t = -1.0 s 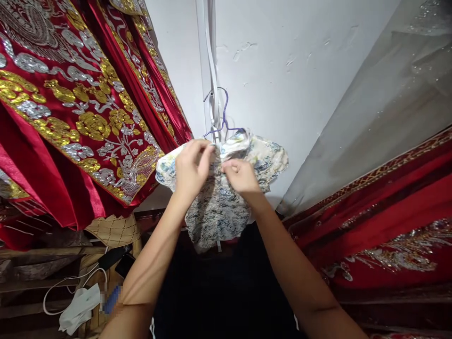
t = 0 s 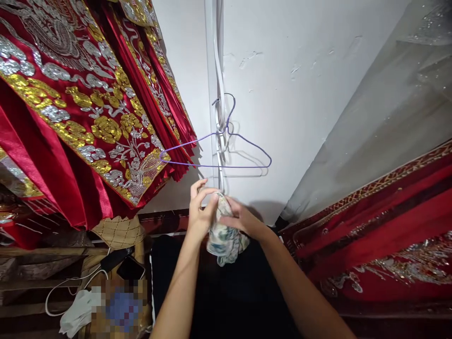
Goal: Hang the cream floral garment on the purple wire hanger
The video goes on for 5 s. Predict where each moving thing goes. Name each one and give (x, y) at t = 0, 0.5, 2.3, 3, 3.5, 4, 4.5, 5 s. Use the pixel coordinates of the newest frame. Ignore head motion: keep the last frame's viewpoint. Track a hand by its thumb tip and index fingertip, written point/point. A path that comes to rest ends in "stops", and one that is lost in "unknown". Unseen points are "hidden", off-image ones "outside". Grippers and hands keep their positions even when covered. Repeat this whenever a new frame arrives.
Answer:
cream floral garment: (226, 234) (222, 213) (245, 248) (207, 188) (210, 197) (205, 193) (207, 194) (219, 191)
purple wire hanger: (220, 146) (220, 146) (219, 177) (219, 121) (217, 142) stops
left hand: (218, 195)/(221, 192) (192, 217)/(190, 224) (228, 169)/(212, 188) unknown
right hand: (220, 216)/(211, 206) (240, 171)/(238, 172) (239, 212)/(235, 216) (241, 148)/(242, 116) (232, 176)/(231, 160) (221, 209)/(222, 215) (225, 222)/(225, 232) (224, 160)/(220, 165)

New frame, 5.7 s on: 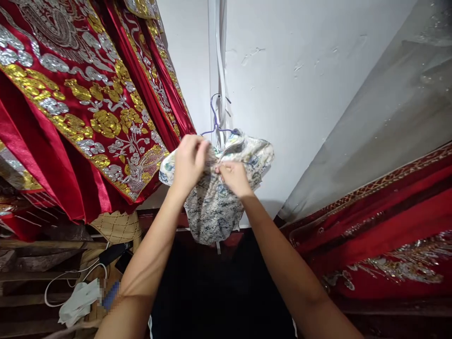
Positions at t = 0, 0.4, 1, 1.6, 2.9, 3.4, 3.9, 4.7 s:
cream floral garment: (218, 190) (223, 192) (229, 238) (216, 208) (234, 180) (182, 245) (209, 190) (216, 189)
purple wire hanger: (218, 134) (218, 134) (218, 134) (218, 134) (198, 129) (179, 169) (242, 134) (233, 134)
left hand: (203, 142)/(204, 145) (174, 195)/(186, 198) (225, 203)/(233, 196) (175, 194)/(179, 195) (193, 132)/(188, 143) (193, 157)/(191, 178) (165, 164)/(192, 163) (210, 218)/(201, 206)
right hand: (220, 169)/(218, 175) (229, 211)/(229, 222) (226, 219)/(223, 216) (241, 173)/(243, 176) unknown

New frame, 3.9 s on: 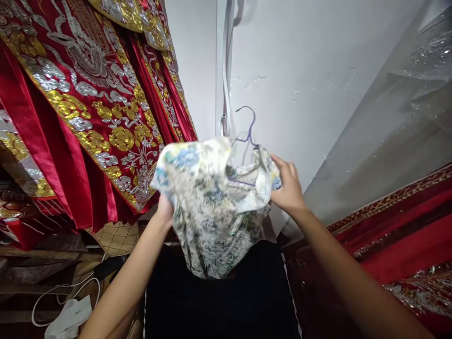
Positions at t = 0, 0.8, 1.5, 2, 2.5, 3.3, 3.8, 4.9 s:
cream floral garment: (212, 202) (218, 201) (228, 201) (233, 204) (231, 207) (231, 224) (224, 216) hidden
purple wire hanger: (246, 151) (236, 150) (236, 150) (236, 150) (236, 150) (236, 150) (236, 150) (234, 173)
left hand: (171, 176)/(197, 175) (212, 231)/(203, 218) (235, 237)/(235, 242) (228, 160)/(230, 161) (184, 207)/(191, 208) (214, 235)/(214, 235) (178, 184)/(187, 183) (229, 165)/(222, 171)
right hand: (261, 185)/(270, 155) (225, 230)/(226, 242) (243, 156)/(240, 165) (236, 177)/(235, 186) (240, 223)/(240, 237) (236, 177)/(233, 169) (254, 196)/(252, 195) unknown

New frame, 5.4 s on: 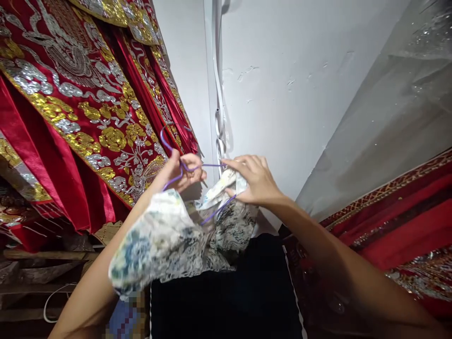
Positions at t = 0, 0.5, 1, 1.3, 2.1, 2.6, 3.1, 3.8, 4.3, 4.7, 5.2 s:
cream floral garment: (191, 231) (219, 204) (220, 202) (211, 198) (216, 196) (220, 200) (231, 207) (226, 220) (218, 214) (226, 201) (246, 192)
purple wire hanger: (191, 179) (218, 154) (219, 153) (219, 153) (219, 153) (219, 153) (219, 153) (219, 153) (219, 153) (229, 149) (222, 144)
right hand: (228, 188)/(224, 160) (256, 171)/(250, 146) (240, 200)/(238, 195) (221, 218)/(222, 228) (223, 149)/(220, 161) (219, 179)/(221, 188) (237, 219)/(246, 235) (233, 182)/(226, 167) (244, 184)/(240, 184) (268, 164)/(279, 142) unknown

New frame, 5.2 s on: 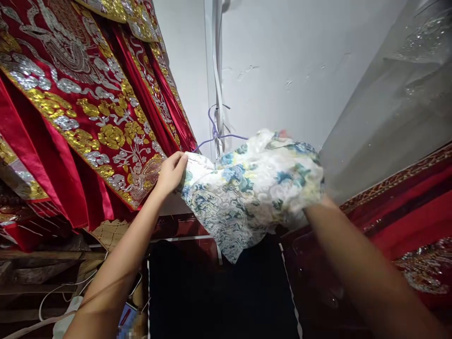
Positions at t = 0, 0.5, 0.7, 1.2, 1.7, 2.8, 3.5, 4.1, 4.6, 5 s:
cream floral garment: (244, 190) (230, 198) (235, 187) (200, 263) (212, 191) (219, 196) (227, 197) (225, 197) (225, 242) (227, 216)
purple wire hanger: (220, 143) (216, 147) (208, 139) (198, 198) (237, 140) (217, 156) stops
left hand: (188, 157)/(191, 161) (186, 157)/(187, 163) (190, 148)/(191, 150) (225, 178)/(234, 181) (171, 191)/(189, 187) (227, 235)/(230, 237) (223, 173)/(226, 165) (175, 202)/(178, 199) (219, 204)/(223, 201) (221, 225)/(221, 216)

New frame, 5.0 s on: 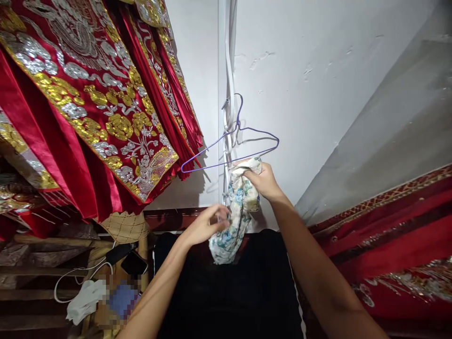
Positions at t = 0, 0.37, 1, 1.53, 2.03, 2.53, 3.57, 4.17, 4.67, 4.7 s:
cream floral garment: (235, 212) (230, 213) (231, 203) (251, 195) (250, 198) (257, 249) (224, 201) (214, 196) (219, 189) (219, 189)
purple wire hanger: (234, 144) (234, 144) (259, 146) (250, 145) (238, 142) (237, 170) (225, 149) stops
left hand: (228, 221)/(228, 212) (224, 210)/(224, 214) (197, 178)/(196, 179) (205, 153)/(216, 147) (204, 149)/(209, 144) (246, 166)/(235, 180) unknown
right hand: (240, 173)/(236, 170) (234, 172)/(228, 163) (275, 179)/(267, 176) (306, 164)/(323, 138) (275, 144)/(278, 149) (258, 222)/(273, 225) (263, 167)/(257, 140) (238, 216)/(235, 225) (225, 228)/(226, 239) (224, 228)/(224, 239)

